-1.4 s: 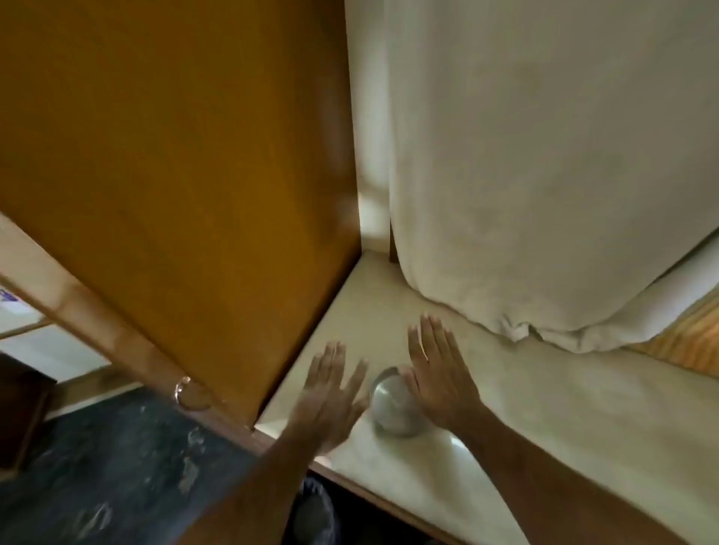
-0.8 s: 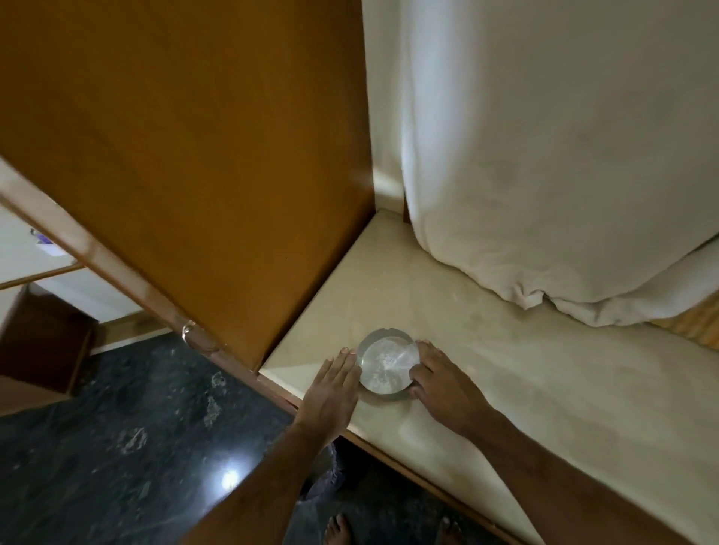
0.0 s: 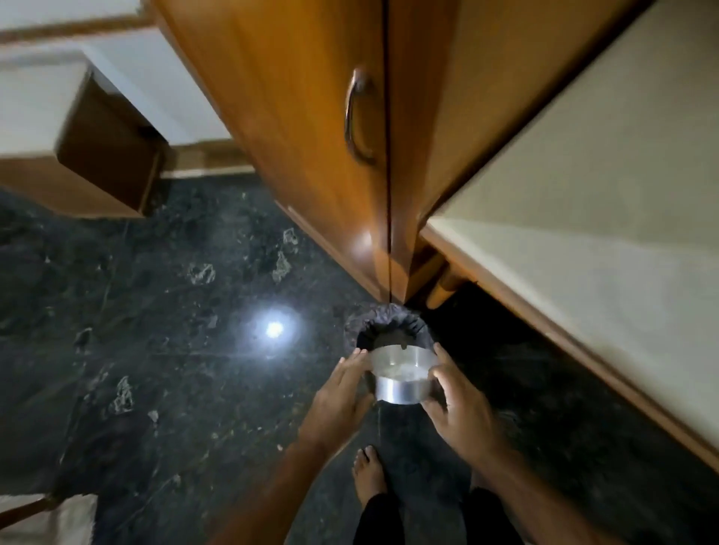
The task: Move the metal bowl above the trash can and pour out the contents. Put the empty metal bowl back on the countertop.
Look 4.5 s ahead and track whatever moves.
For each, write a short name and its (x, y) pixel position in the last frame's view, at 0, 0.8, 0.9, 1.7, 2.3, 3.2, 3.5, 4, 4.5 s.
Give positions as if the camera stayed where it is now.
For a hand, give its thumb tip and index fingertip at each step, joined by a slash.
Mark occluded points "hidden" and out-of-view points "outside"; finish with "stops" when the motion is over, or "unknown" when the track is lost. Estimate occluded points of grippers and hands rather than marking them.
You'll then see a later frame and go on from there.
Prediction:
round metal bowl: (402, 374) (399, 345) (403, 346) (403, 345) (403, 345) (404, 350) (394, 342) (559, 223) outside
left hand: (370, 395)/(369, 356) (371, 325)/(381, 334) (376, 327)/(386, 335) unknown
right hand: (419, 409)/(426, 379) (405, 338)/(413, 331) (410, 339)/(416, 330) (382, 383)/(393, 335) (386, 391)/(393, 348) (423, 348)/(414, 325) (404, 358)/(404, 313) (534, 348)/(620, 114) outside

